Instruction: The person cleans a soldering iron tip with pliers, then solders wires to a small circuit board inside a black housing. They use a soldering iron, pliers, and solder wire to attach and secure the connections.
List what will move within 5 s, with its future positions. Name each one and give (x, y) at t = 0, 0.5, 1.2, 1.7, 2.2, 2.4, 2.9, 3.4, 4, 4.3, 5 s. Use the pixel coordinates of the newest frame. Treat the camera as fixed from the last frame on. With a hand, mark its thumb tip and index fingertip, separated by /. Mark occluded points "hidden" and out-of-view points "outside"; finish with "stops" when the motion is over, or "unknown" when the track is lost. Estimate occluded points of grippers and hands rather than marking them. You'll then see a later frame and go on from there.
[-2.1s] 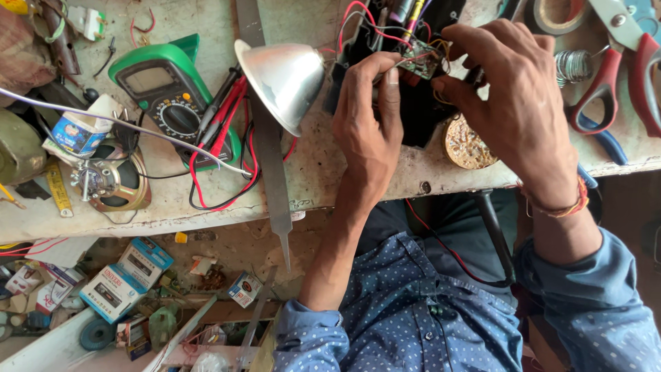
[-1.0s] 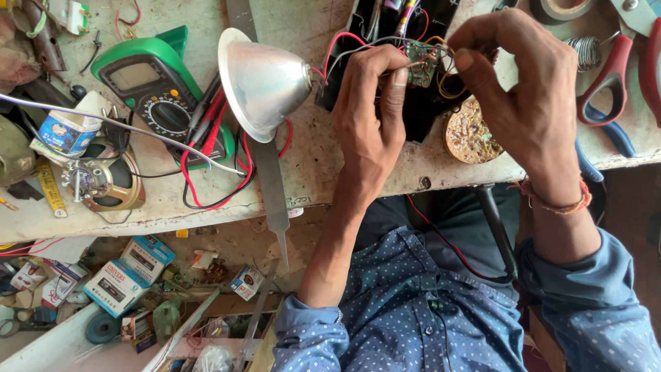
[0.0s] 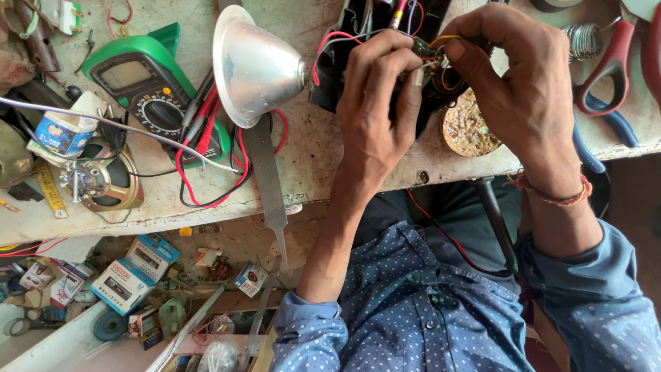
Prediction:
left hand: (417, 66)/(414, 55) (419, 72)/(418, 60) (415, 72)/(413, 61) (414, 72)/(413, 59) (421, 70)/(419, 59) (425, 74)/(422, 64) (426, 77)/(421, 70) (422, 79)/(417, 71) (427, 79)/(422, 73) (428, 81)/(418, 77) (424, 84)/(418, 79)
right hand: (455, 47)/(458, 40) (457, 48)/(455, 48) (450, 45)/(467, 32) (454, 51)/(470, 29) (454, 55)/(466, 37) (450, 57)/(467, 38) (450, 57)/(465, 39) (445, 59)/(453, 50) (448, 56)/(452, 48) (446, 62)/(452, 50) (442, 68)/(452, 52)

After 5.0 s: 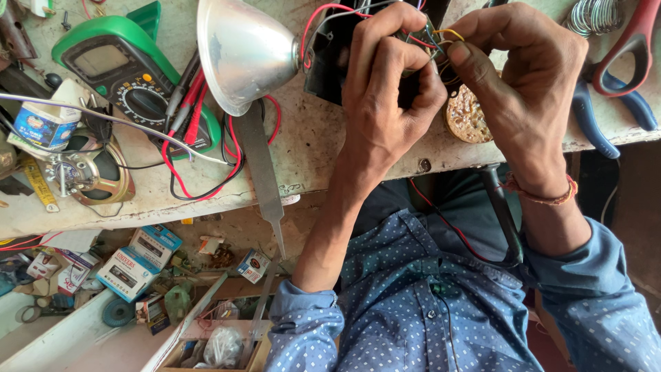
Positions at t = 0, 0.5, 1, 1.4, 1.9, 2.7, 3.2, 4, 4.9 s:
soldering iron with black handle: (502, 212) (502, 212) (502, 212) (502, 212) (502, 212) (571, 250) (595, 219) (608, 211) (628, 184)
right hand: (447, 47)/(458, 29) (448, 55)/(452, 37) (454, 51)/(456, 32) (523, 116)/(533, 93) (515, 225)/(513, 194) (580, 262)/(586, 244) (609, 220)/(594, 208) (623, 240)/(615, 220) outside/(645, 197)

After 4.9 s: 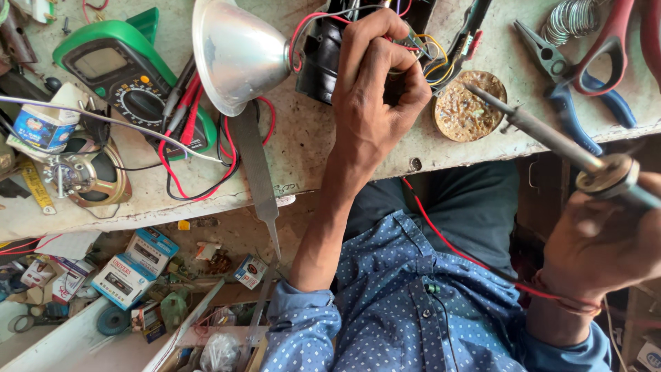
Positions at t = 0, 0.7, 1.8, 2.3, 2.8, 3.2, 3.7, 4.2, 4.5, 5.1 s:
soldering iron with black handle: (609, 178) (533, 182) (517, 178) (517, 176) (525, 186) (584, 211) (625, 214) (598, 216) (593, 215) (582, 217)
small green circuit board with wires: (414, 43) (410, 43) (412, 42) (410, 41) (409, 39) (410, 39) (394, 38) stops
left hand: (415, 64)/(408, 61) (412, 66)/(406, 63) (414, 62)/(408, 61) (413, 66)/(403, 63) (410, 67)/(401, 64) (411, 66)/(401, 63) (399, 59)/(387, 60) (399, 59)/(388, 59) (391, 58)/(382, 56) (385, 39)/(381, 27)
right hand: outside/(629, 193) (549, 230)/(555, 193) (530, 226)/(541, 190) (527, 219)/(538, 189) (541, 230)/(549, 201) (607, 217)/(581, 200) (648, 271)/(618, 233) (626, 272)/(626, 230) (613, 268)/(626, 232) (601, 263)/(610, 233)

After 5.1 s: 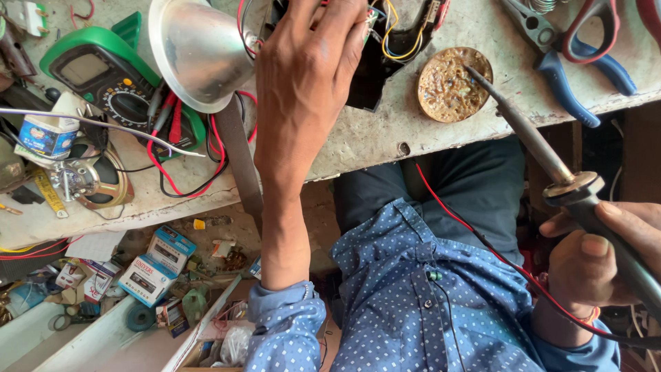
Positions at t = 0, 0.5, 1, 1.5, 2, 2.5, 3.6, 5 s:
soldering iron with black handle: (576, 193) (555, 185) outside (602, 94) (452, 44) (469, 42) (461, 45) (526, 161)
small green circuit board with wires: (369, 21) (370, 22) (378, 31) (377, 31) (378, 30) (379, 33) (376, 34) (373, 35)
left hand: (358, 22)/(352, 10) (365, 16)/(355, 7) (368, 31)/(364, 28) (363, 32)/(359, 29) (368, 35)/(363, 28) (369, 37)/(362, 34) (378, 52)/(365, 54) (389, 56)/(372, 56)
right hand: (607, 241)/(617, 210) (599, 227)/(592, 203) outside (602, 165)/(591, 118) (403, 23)/(417, 1) (427, 35)/(443, 16) (407, 33)/(428, 10) (551, 178)/(531, 154)

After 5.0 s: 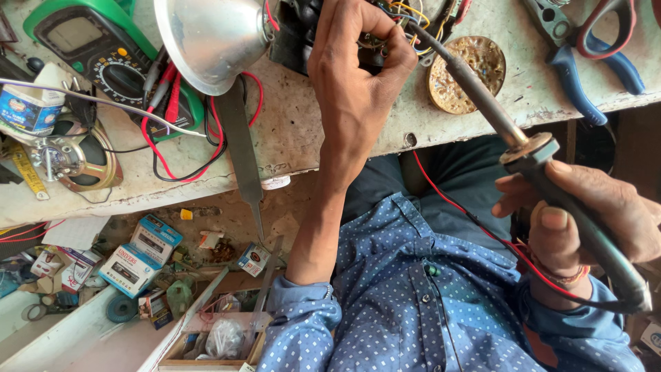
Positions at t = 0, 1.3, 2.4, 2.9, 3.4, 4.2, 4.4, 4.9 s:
soldering iron with black handle: (531, 157) (507, 154) (535, 187) (580, 160) (598, 156) (644, 131) outside outside
small green circuit board with wires: (387, 18) (382, 42) (377, 38) (375, 36) (374, 34) (391, 18) (397, 19) (398, 19)
left hand: (403, 41)/(386, 40) (407, 38)/(390, 42) (400, 32)/(383, 29) (398, 26)/(382, 22) (396, 25)/(383, 31) (400, 21)/(392, 15) (396, 22)/(386, 23) (394, 26)/(385, 24)
right hand: (557, 175)/(535, 151) (522, 204)/(528, 170) (557, 192)/(497, 205) (614, 150)/(548, 163) (638, 216)/(623, 165) (659, 191)/(639, 153) outside outside/(646, 158)

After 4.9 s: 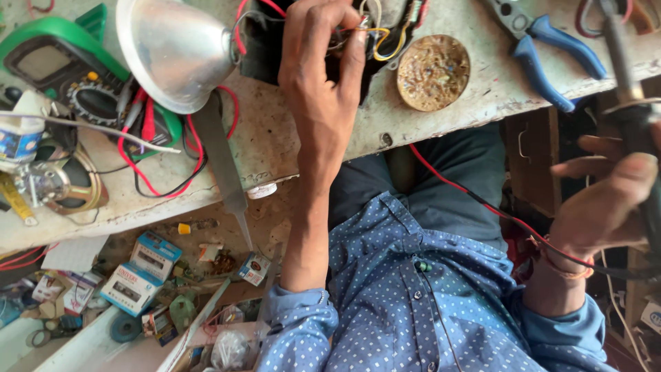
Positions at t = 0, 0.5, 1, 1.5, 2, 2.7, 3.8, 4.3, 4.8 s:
soldering iron with black handle: (637, 114) (643, 88) (601, 113) (620, 114) (621, 120) (650, 104) hidden (646, 53) (654, 49)
small green circuit board with wires: (360, 24) (364, 29) (364, 29) (365, 29) (360, 39) (357, 34) (361, 36) stops
left hand: (358, 31)/(348, 29) (361, 32)/(354, 23) (370, 35)/(357, 32) (368, 34)/(371, 1) (372, 36)/(357, 29) (365, 32)/(354, 19) (360, 34)/(357, 23) stops
right hand: (636, 171)/(619, 139) outside/(651, 123) (623, 131)/(613, 148) (654, 148)/(627, 145) outside/(618, 162) outside/(642, 132) unknown

